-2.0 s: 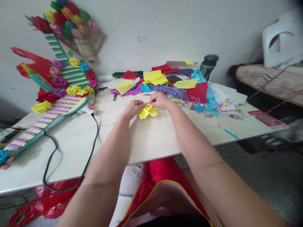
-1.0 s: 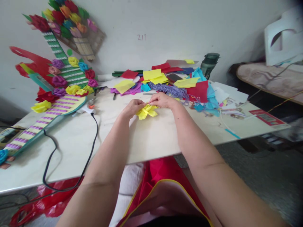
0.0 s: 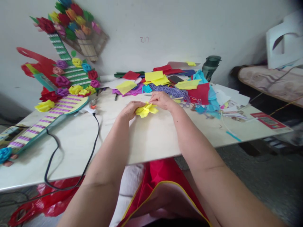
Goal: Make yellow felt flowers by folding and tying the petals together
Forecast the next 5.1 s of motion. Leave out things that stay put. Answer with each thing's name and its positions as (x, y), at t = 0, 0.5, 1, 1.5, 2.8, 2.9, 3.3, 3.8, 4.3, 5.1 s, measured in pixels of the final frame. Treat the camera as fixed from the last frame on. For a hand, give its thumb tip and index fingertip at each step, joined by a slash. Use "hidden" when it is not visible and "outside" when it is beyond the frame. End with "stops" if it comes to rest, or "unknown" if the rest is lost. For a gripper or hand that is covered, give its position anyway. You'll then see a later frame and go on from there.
yellow felt flower: (147, 110) (147, 110) (147, 109) (147, 111) (145, 108) (144, 108) stops
thin metal tweezers: hidden (176, 98) (175, 97) hidden hidden hidden hidden hidden hidden (151, 94)
left hand: (146, 105)/(146, 106) (147, 106)/(144, 107) (147, 103)/(145, 107) (146, 104)/(143, 108) (145, 106)/(142, 103) (144, 105)/(142, 103) (141, 103)/(140, 101) stops

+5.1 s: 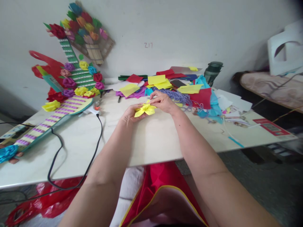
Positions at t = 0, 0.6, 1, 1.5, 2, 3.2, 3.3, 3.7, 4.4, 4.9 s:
thin metal tweezers: (154, 97) (155, 97) (155, 97) hidden hidden hidden hidden hidden hidden (174, 99)
left hand: (143, 107)/(145, 104) (142, 107)/(144, 104) (142, 100)/(143, 102) (143, 100)/(140, 100) (145, 101)/(141, 103) (145, 100)/(143, 101) (143, 98)/(143, 99) (143, 104)/(145, 104) (145, 106)/(146, 107) (146, 106)/(145, 107)

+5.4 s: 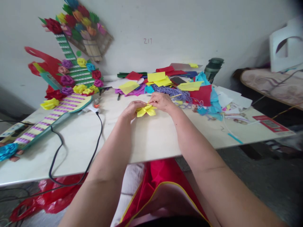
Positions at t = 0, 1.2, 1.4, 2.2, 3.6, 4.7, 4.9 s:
yellow felt flower: (146, 110) (147, 104) (147, 103) (151, 106) (153, 107) (151, 111) (151, 112)
thin metal tweezers: (174, 96) (157, 93) (157, 93) (158, 92) (158, 93) (154, 95) (153, 96)
left hand: (146, 105)/(146, 105) (146, 102)/(143, 100) (146, 102)/(143, 98) (149, 105)/(149, 94) (152, 108)/(152, 99) (151, 102)/(148, 103) (151, 104)/(148, 104)
right hand: (151, 103)/(148, 103) (156, 99)/(157, 102) (156, 98)/(155, 101) (157, 97)/(156, 98) (156, 97)/(156, 97) (152, 98)/(151, 99) (150, 99)/(150, 100)

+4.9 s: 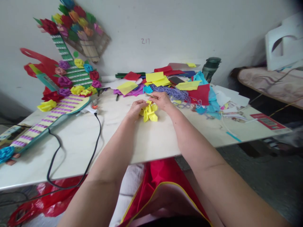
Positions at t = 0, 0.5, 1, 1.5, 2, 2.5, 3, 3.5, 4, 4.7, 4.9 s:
thin metal tweezers: (151, 96) (154, 95) (153, 95) (151, 97) (152, 91) (150, 94) (151, 96) (150, 97) (150, 97) (146, 99) (147, 99)
right hand: (149, 99)/(149, 100) (153, 98)/(154, 102) (152, 101)/(155, 104) (153, 101)/(155, 105) (152, 90)/(153, 98) (150, 97)/(152, 101) (150, 101)/(154, 105) (150, 102)/(153, 105) (151, 104)/(152, 105) (150, 101)/(148, 103) (151, 102)/(147, 102)

